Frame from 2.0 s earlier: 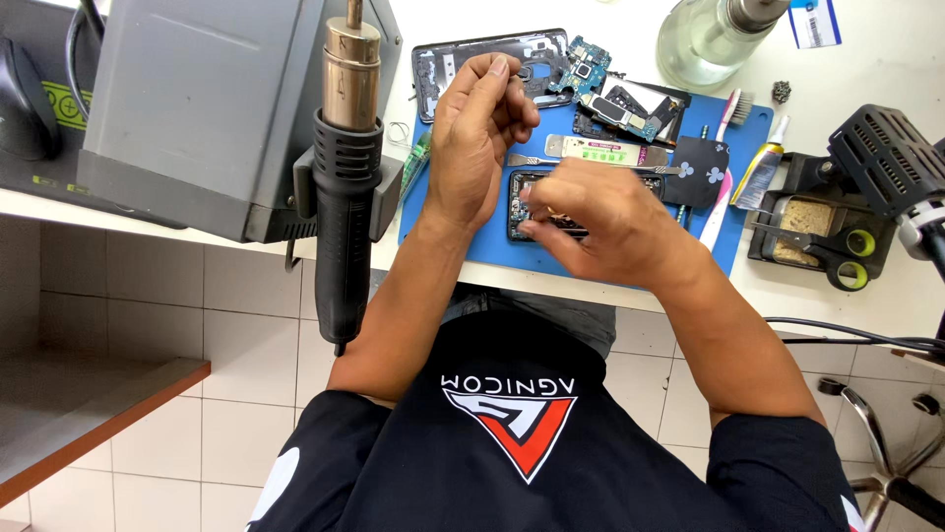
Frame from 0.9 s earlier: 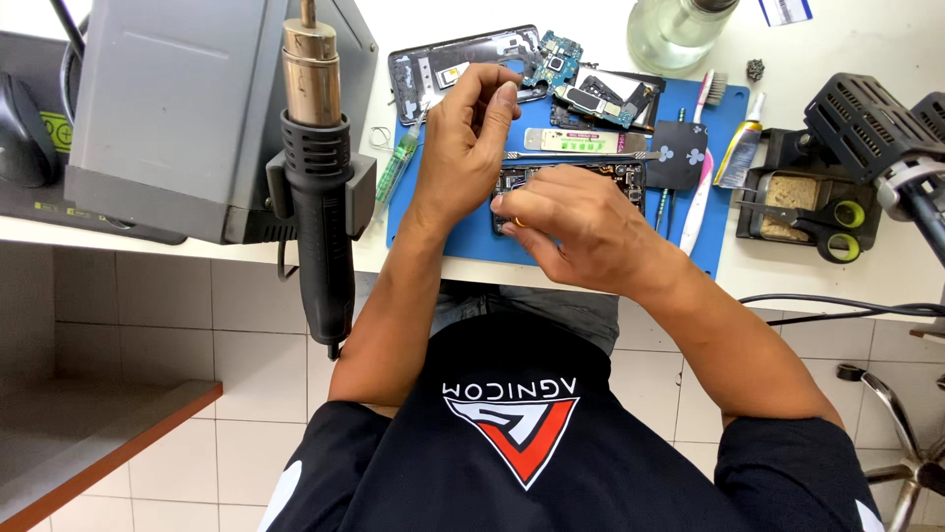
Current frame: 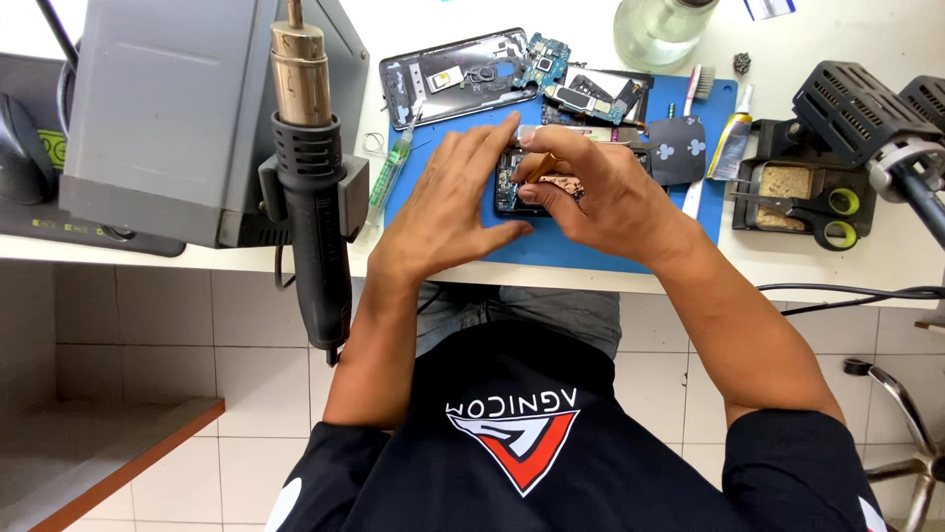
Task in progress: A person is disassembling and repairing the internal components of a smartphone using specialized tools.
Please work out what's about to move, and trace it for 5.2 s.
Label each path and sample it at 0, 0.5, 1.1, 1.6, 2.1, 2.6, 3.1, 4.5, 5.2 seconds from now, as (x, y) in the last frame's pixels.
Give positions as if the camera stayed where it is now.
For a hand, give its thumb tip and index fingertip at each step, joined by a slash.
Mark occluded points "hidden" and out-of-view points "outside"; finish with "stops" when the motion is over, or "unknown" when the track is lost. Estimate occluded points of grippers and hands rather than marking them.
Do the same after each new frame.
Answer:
gold precision screwdriver: (537, 167) (520, 177) (582, 88) (582, 89) (581, 99) (579, 103) (583, 109) (607, 105) (598, 111)
left hand: (519, 224)/(519, 119) (521, 216)/(512, 109) (514, 170)/(511, 138) (517, 153)/(518, 131) (515, 148)/(515, 135) (512, 147)/(509, 148) (512, 149)/(511, 152) (484, 131)/(495, 151) (490, 135)/(498, 157)
right hand: (522, 188)/(523, 143) (516, 190)/(506, 166) (552, 106)/(612, 18) (546, 109)/(607, 22) (533, 127)/(597, 56) (533, 126)/(601, 57) (535, 127)/(604, 62) (562, 116)/(646, 58) (557, 122)/(638, 70)

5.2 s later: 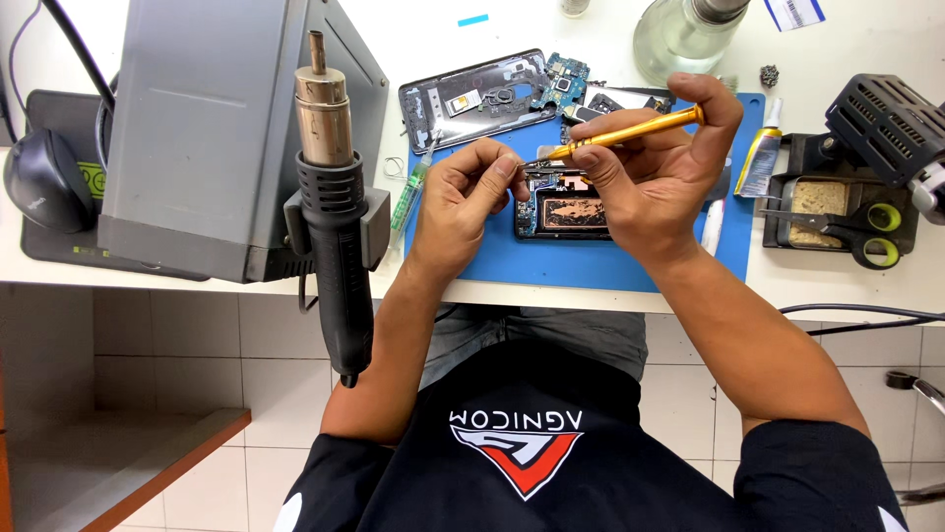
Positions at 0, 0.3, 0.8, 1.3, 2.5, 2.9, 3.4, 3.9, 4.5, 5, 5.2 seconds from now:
gold precision screwdriver: (623, 134) (622, 135) (613, 137) (561, 173) (563, 170) (564, 170) (535, 189) (535, 188) (537, 189) (533, 187) (529, 188)
left hand: (512, 159)/(520, 180) (513, 160)/(521, 180) (499, 152)/(510, 162) (496, 149)/(511, 159) (500, 152)/(513, 159) (500, 152)/(512, 160) (504, 153)/(513, 163) (499, 147)/(513, 156) (491, 143)/(509, 165) stops
right hand: (580, 146)/(664, 94) (578, 147)/(664, 95) (572, 146)/(651, 81) (533, 196)/(559, 134) (532, 194)/(562, 130) (533, 194)/(563, 126) (519, 209)/(519, 159) (515, 204)/(509, 156) (519, 200)/(512, 157) (514, 202)/(510, 158) (511, 205)/(502, 164)

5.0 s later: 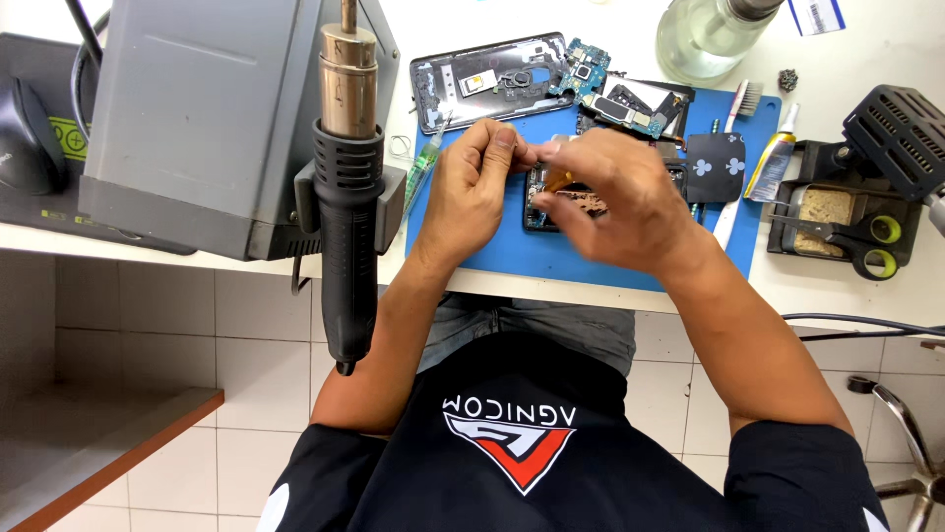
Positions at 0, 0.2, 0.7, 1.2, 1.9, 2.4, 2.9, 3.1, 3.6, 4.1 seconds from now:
gold precision screwdriver: (557, 177) (552, 177) (549, 181) (547, 176) (611, 114) (618, 111) (629, 111) (627, 119) (626, 131) (631, 128)
left hand: (504, 126)/(525, 156) (505, 127)/(524, 156) (507, 127)/(527, 157) (511, 129)/(530, 158) (528, 145)/(530, 156) (538, 151)/(547, 166) (558, 163)/(561, 155) (556, 158)/(558, 152) (550, 155)/(545, 166) (555, 161)/(551, 162)
right hand: (533, 192)/(537, 144) (530, 195)/(529, 151) (526, 199)/(533, 155) (526, 193)/(532, 148) (576, 132)/(646, 45) (579, 127)/(652, 46) (582, 124)/(666, 53) (574, 136)/(663, 69) (569, 144)/(662, 90) (577, 141)/(674, 84)

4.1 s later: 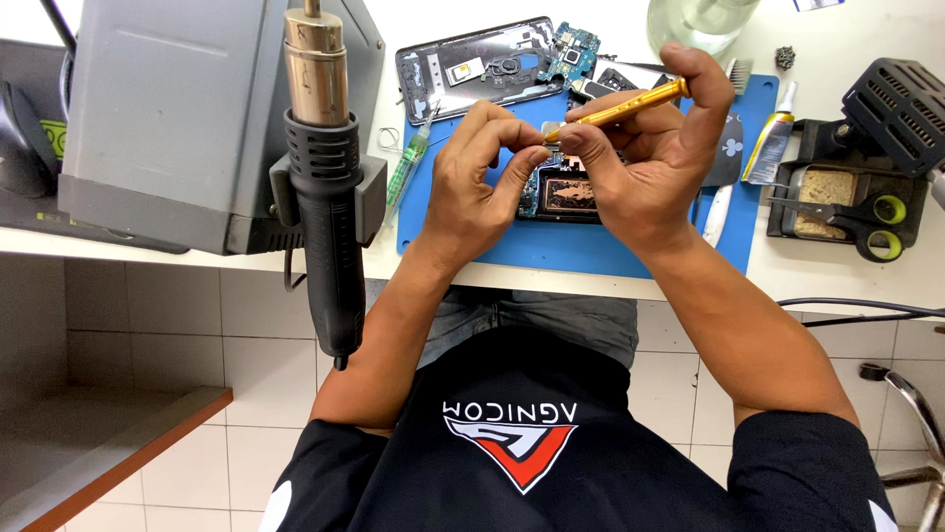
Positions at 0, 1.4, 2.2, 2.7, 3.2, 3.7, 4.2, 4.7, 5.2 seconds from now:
gold precision screwdriver: (616, 111) (682, 78) (637, 97) (641, 97) (679, 84) (675, 87) (652, 86) (642, 89) (619, 99)
left hand: (541, 148)/(537, 149) (566, 194)/(552, 163) (508, 140)/(529, 129) (525, 179)/(545, 122) (463, 114)/(468, 89) (480, 119)/(488, 97) (545, 155)/(551, 133) (550, 157)/(542, 144) (489, 126)/(502, 102)
right hand: (562, 127)/(658, 63) (627, 81)/(747, 25) (599, 98)/(696, 29) (599, 105)/(678, 33) (646, 81)/(735, 20) (643, 83)/(733, 21) (618, 85)/(698, 25) (605, 95)/(684, 31) (590, 103)/(664, 34)

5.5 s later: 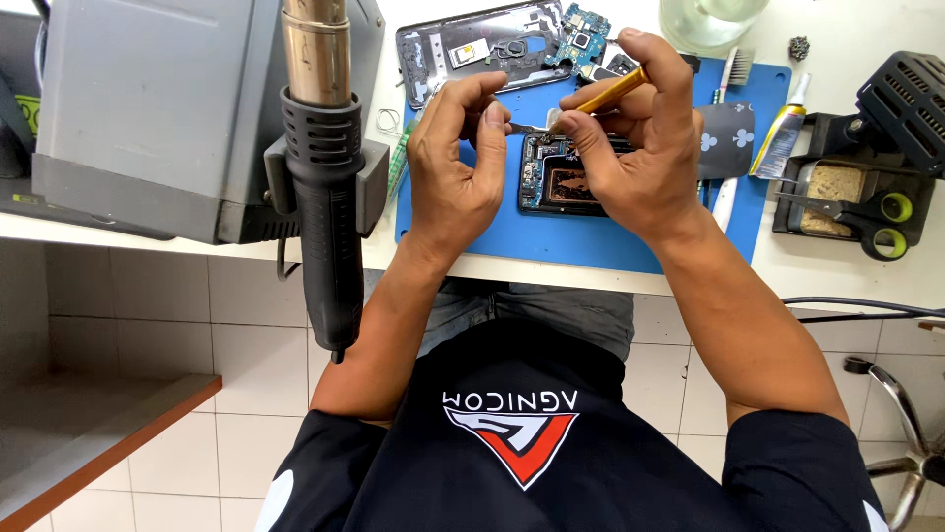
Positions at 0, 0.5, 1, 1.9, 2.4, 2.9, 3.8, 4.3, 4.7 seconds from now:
gold precision screwdriver: (602, 98) (598, 98) (567, 108) (568, 106) (568, 100) (565, 103) (728, 29) (714, 35) (687, 48)
opened phone chassis with copper plate: (594, 177) (594, 177) (594, 177) (588, 183) stops
left hand: (493, 111)/(505, 83) (507, 116)/(517, 87) (495, 117)/(499, 65) (503, 121)/(496, 60) (507, 125)/(498, 63) (506, 127)/(493, 62) (576, 232)/(569, 111) (597, 231)/(571, 109) (590, 122)/(579, 110)
right hand: (562, 115)/(622, 44) (566, 114)/(623, 44) (543, 119)/(560, 72) (530, 123)/(573, 67) (528, 125)/(574, 64) (531, 125)/(570, 67) (660, 36)/outside (649, 47)/outside (624, 70)/outside

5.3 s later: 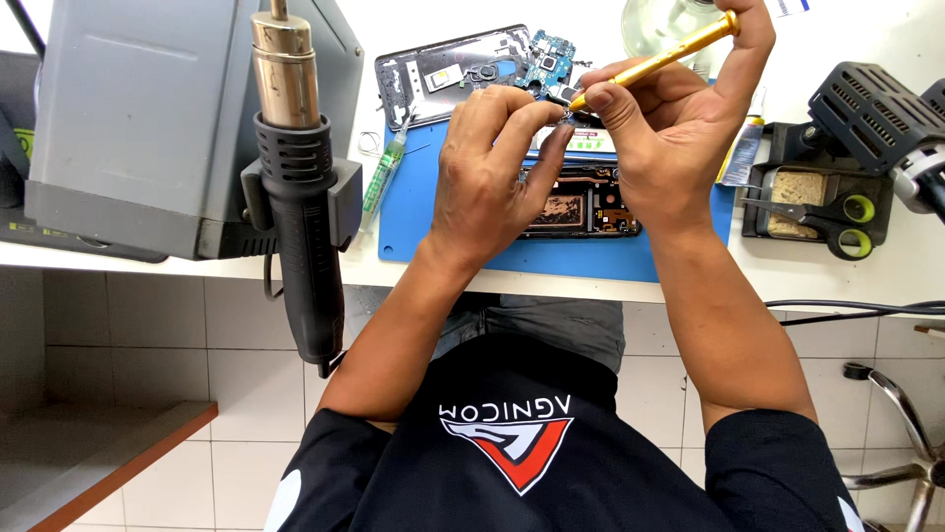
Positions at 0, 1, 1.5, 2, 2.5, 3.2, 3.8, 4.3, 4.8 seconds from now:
gold precision screwdriver: (650, 66) (644, 74) (667, 80) (663, 85) (668, 82) (529, 179) (517, 185) (505, 209) (501, 207)
left hand: (566, 125)/(558, 117) (535, 110)/(538, 123) (527, 109)/(533, 138) (524, 112)/(531, 141) (524, 113)/(528, 141) (472, 89)/(509, 117) (468, 89)/(508, 116) (476, 90)/(516, 131) (460, 86)/(520, 128)
right hand: (589, 82)/outside (578, 92)/(687, 43) (604, 96)/(732, 27) (600, 99)/(737, 29) (601, 94)/(750, 27) (508, 211)/(532, 136) (501, 221)/(513, 148) (488, 226)/(491, 188) (485, 222)/(490, 190)

